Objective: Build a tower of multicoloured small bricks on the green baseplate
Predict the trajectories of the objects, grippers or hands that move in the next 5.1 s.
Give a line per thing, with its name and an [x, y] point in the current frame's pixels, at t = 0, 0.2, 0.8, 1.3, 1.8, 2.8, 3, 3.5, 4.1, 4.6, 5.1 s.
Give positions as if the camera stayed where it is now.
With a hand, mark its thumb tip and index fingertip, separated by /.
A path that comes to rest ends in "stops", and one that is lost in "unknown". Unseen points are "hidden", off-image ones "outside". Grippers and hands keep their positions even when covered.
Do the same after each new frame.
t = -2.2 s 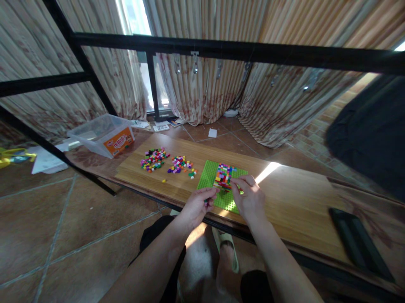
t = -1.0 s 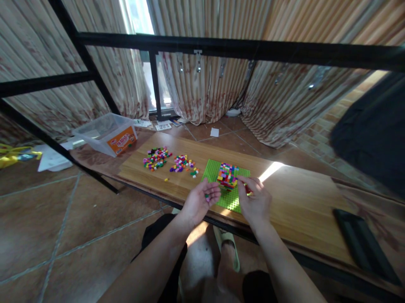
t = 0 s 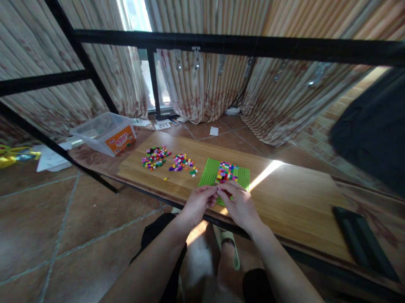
small pink brick: [217, 189] [218, 189] [238, 178] hidden hidden hidden hidden hidden hidden hidden hidden
right hand: [220, 191]/[215, 190] [219, 191]/[216, 190] [239, 180]/[237, 178] [233, 180]/[229, 178] [232, 181]/[228, 179] [238, 183]/[233, 177] [242, 182]/[238, 176] [219, 190]/[216, 189] [225, 187]/[221, 186] [231, 181]/[227, 178] [231, 179]/[228, 178]

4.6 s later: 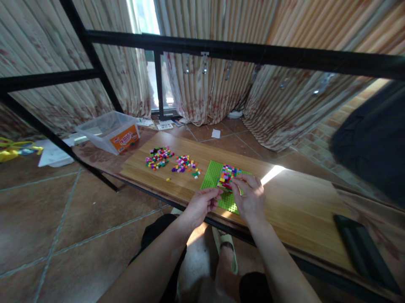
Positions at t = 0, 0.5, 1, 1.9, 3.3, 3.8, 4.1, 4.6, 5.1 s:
small yellow brick: [168, 179] [168, 179] [168, 179] [168, 179] [168, 179] [168, 179] [168, 179] [182, 178] [197, 176]
left hand: [220, 192]/[223, 192] [220, 191]/[222, 189] [223, 191]/[226, 185] [219, 189]/[224, 188] [217, 192]/[220, 191] [217, 192]/[218, 192] [208, 196]/[208, 194] [170, 183]/[171, 179] [178, 182]/[180, 182]
right hand: [234, 184]/[230, 181] [233, 183]/[231, 181] [229, 186]/[224, 184] [233, 183]/[231, 182] [234, 188]/[230, 180] [242, 182]/[238, 177] [256, 175]/[251, 171] [254, 170]/[249, 168] [249, 167]/[246, 166]

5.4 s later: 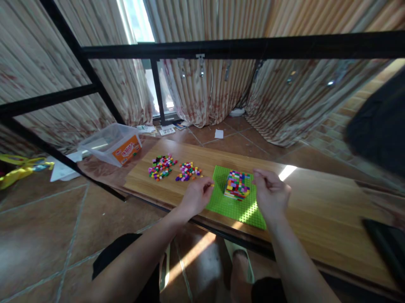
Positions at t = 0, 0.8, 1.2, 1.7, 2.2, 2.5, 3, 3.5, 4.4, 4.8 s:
small yellow brick: [212, 184] [240, 186] hidden hidden hidden hidden hidden hidden hidden hidden
small mint-green brick: [201, 185] [201, 185] [201, 185] [201, 185] [201, 185] [201, 185] [210, 184] [221, 182] hidden hidden
left hand: [212, 188]/[215, 189] [237, 189]/[241, 190] [234, 189]/[239, 181] [234, 189]/[240, 179] [211, 178]/[214, 169] [196, 184]/[200, 181] [201, 187]/[205, 187] [219, 185]/[223, 187] [229, 190]/[236, 178] [229, 190]/[236, 178]
right hand: [257, 173]/[253, 172] [257, 177]/[251, 175] [255, 177]/[249, 175] [239, 184]/[243, 173] [238, 184]/[241, 174] [238, 185]/[241, 175] [249, 178]/[247, 173] [247, 178]/[244, 175] [245, 179]/[244, 175] [243, 180]/[244, 174]

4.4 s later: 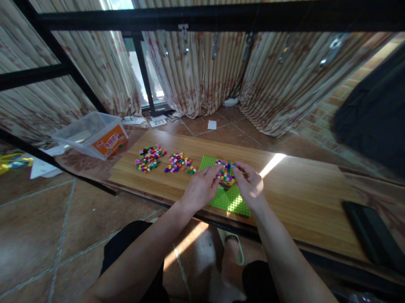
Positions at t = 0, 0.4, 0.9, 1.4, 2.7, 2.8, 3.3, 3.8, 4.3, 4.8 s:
small dark green brick: [189, 172] [189, 172] [189, 172] hidden [199, 168] [205, 172] hidden hidden hidden hidden
left hand: [218, 179]/[225, 167] [218, 179]/[225, 167] [217, 180]/[223, 166] [200, 174]/[204, 162] [198, 172]/[202, 170] [204, 175]/[209, 174] [211, 179]/[214, 176] [213, 178]/[218, 175] [213, 178]/[218, 168] [210, 177]/[215, 167]
right hand: [234, 168]/[234, 164] [232, 169]/[233, 163] [221, 173]/[234, 161] [220, 173]/[232, 161] [220, 183]/[228, 161] [220, 183]/[228, 161] [220, 182]/[228, 161] [220, 183]/[228, 161] [219, 174]/[227, 159] [217, 173]/[226, 160]

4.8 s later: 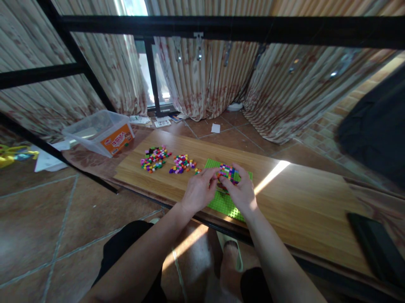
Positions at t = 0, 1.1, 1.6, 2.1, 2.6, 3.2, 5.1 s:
small green brick: [199, 171] [197, 174] [203, 173] [216, 177] [217, 177] hidden hidden
left hand: [215, 180]/[221, 171] [196, 177]/[196, 174] [202, 176]/[203, 176] [215, 179]/[216, 181] [218, 180]/[216, 183] [219, 182]/[216, 186] [221, 182]/[219, 169]
right hand: [222, 177]/[232, 164] [228, 174]/[233, 165] [234, 171]/[238, 164] [235, 170]/[238, 164] [236, 171]/[237, 165] [222, 175]/[234, 164] unknown

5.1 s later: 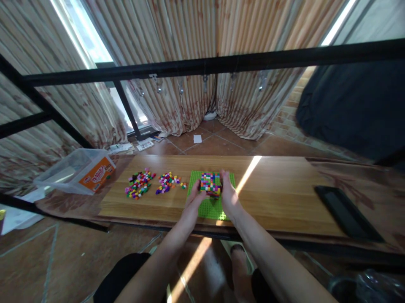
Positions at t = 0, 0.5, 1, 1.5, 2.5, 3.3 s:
left hand: [203, 191]/[201, 179] [209, 175]/[212, 177] [215, 178]/[215, 182] [218, 162]/[209, 159] [228, 170]/[215, 173] [229, 173]/[218, 176]

